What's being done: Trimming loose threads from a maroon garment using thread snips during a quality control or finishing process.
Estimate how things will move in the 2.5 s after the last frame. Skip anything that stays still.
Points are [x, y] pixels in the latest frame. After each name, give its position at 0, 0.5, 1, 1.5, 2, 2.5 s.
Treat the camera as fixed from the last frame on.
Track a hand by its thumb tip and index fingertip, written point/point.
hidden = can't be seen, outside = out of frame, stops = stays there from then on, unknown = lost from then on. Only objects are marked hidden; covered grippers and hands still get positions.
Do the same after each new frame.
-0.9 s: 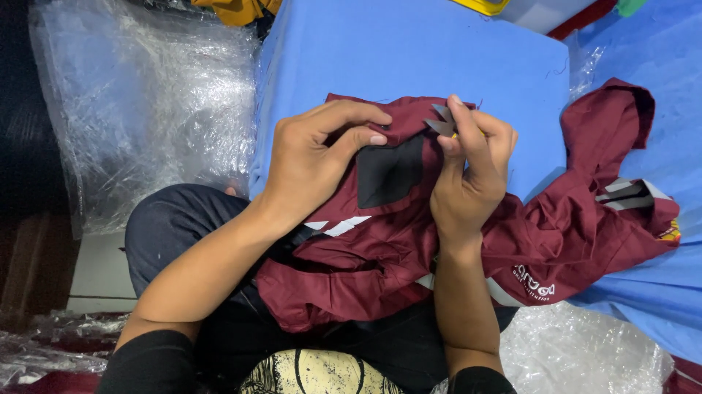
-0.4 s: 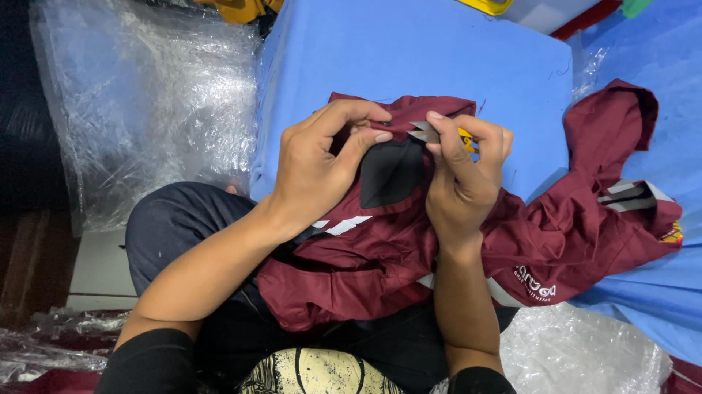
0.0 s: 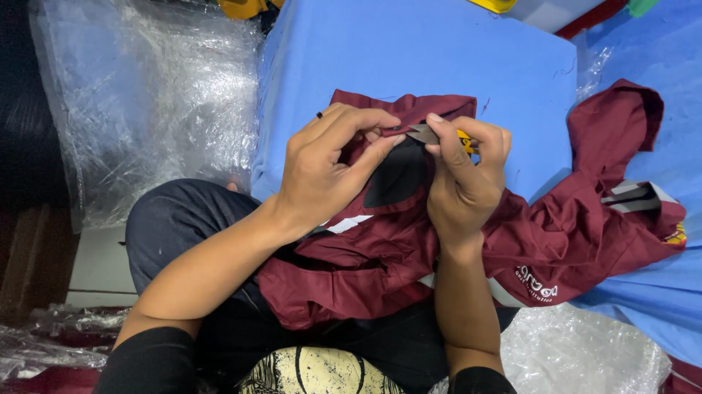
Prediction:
yellow thread snips: [444, 138] [438, 139] [433, 138] [432, 139] [433, 141] [444, 179]
left hand: [395, 135]/[396, 121] [394, 134]/[397, 123] [394, 134]/[393, 124] [392, 134]/[394, 126] [392, 134]/[396, 126] [399, 141]/[412, 134]
right hand: [434, 134]/[430, 118] [430, 134]/[425, 117] [422, 138]/[421, 120] [420, 140]/[419, 121] [424, 138]/[421, 121] [396, 153]/[416, 139]

